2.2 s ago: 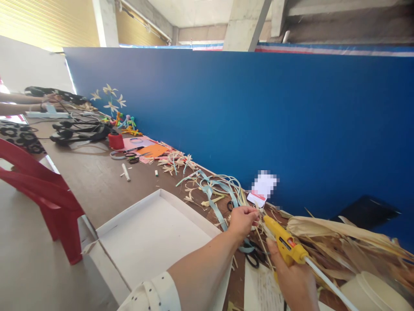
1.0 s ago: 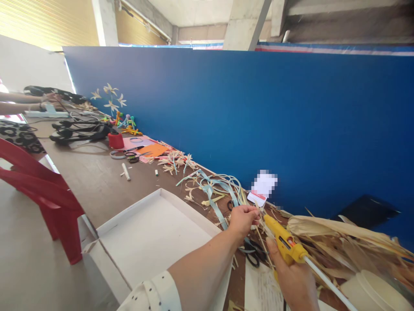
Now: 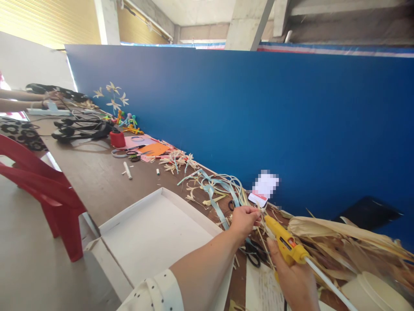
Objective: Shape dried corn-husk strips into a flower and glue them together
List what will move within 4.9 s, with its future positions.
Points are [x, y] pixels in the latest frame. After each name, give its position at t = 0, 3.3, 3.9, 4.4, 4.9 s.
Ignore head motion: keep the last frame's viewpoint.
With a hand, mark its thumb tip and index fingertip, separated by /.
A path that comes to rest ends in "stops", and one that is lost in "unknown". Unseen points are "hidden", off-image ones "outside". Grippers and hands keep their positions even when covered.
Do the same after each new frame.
yellow hot glue gun: [285, 240] hidden hidden hidden outside
small corn-husk flower: [261, 212] [247, 200] [266, 207] [262, 209] [261, 212]
left hand: [261, 212]/[262, 213] [249, 203]/[249, 202] [263, 210]/[263, 210] [261, 210]/[260, 211] [258, 211]/[258, 211]

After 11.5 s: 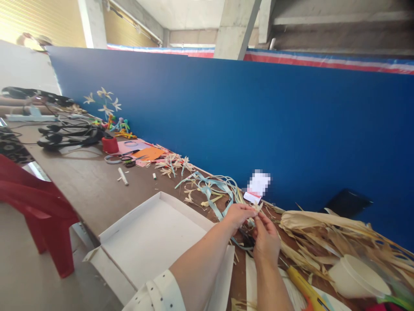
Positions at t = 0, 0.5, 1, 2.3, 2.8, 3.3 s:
left hand: [259, 213]/[256, 213] [260, 214]/[257, 214] [257, 214]/[255, 214] [252, 213]/[254, 213] stops

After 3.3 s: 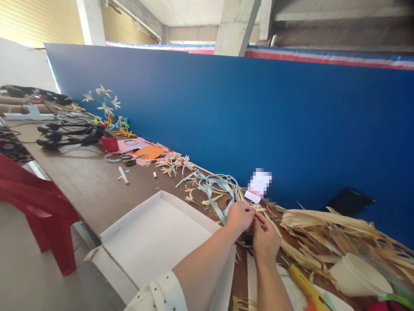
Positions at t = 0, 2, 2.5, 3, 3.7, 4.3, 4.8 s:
small corn-husk flower: [257, 208] [261, 212] [261, 213] [262, 214] [262, 216] [259, 207] [247, 196]
left hand: [253, 212]/[255, 212] [257, 213]/[260, 213] [259, 215]/[262, 215] [260, 216]/[263, 214] [259, 218]/[263, 216] [255, 209]/[258, 210] [246, 200]/[247, 200]

